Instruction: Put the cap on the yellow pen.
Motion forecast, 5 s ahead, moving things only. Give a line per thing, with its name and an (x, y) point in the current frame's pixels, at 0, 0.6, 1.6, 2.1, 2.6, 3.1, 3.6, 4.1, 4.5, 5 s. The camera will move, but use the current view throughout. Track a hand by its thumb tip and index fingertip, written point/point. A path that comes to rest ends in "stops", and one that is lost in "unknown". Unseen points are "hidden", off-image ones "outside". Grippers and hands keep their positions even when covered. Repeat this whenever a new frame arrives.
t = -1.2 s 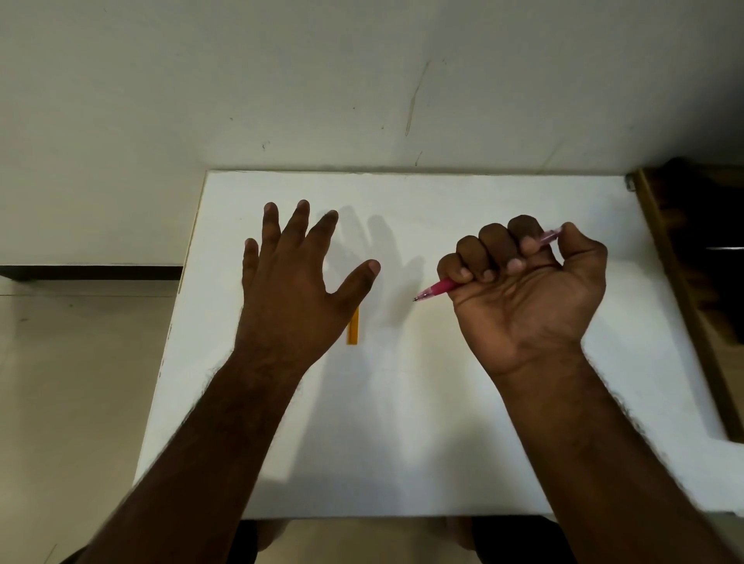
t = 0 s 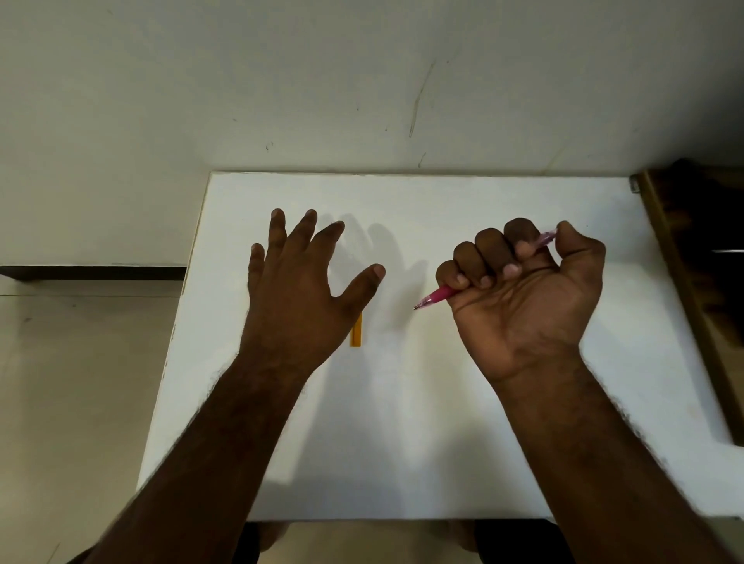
pink mechanical pencil: (487, 270) (486, 269) (484, 271) (481, 251) (483, 266) stops
right hand: (547, 226)/(519, 258) (548, 224)/(515, 256) (544, 229)/(516, 258) (518, 213)/(491, 202) (548, 216)/(506, 254) (551, 218)/(508, 258) (548, 222)/(509, 260) (548, 223)/(511, 261) (546, 224)/(510, 260) (550, 225)/(515, 257)

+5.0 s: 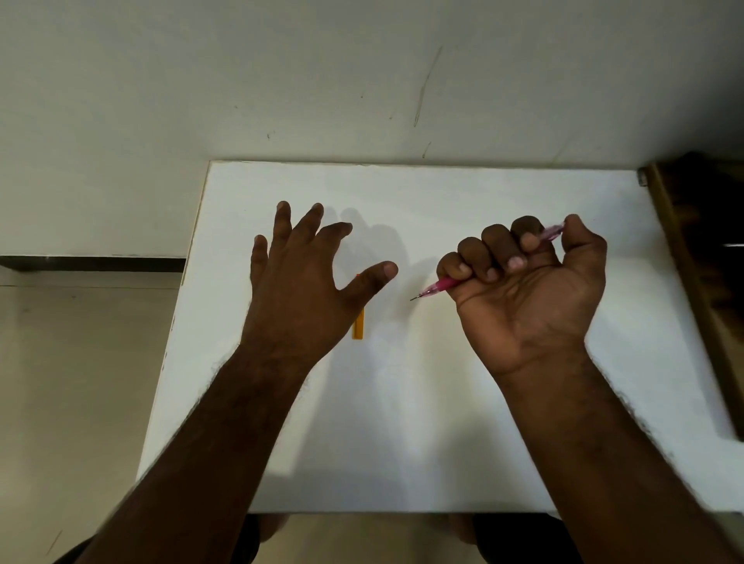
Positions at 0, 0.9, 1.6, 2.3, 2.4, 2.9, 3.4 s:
pink mechanical pencil: (489, 262) (498, 262) (502, 263) (492, 249) (477, 251) (429, 308) (429, 311)
left hand: (392, 262)/(348, 225) (420, 299)/(367, 223) (407, 287)/(359, 227) (376, 300)/(371, 252) (376, 303)/(370, 258) (376, 308)/(370, 266) (379, 302)/(367, 248)
right hand: (559, 216)/(523, 248) (564, 218)/(536, 251) (568, 225)/(539, 253) (520, 225)/(491, 206) (485, 228)/(464, 211) (419, 281)/(430, 276) (422, 266)/(440, 267)

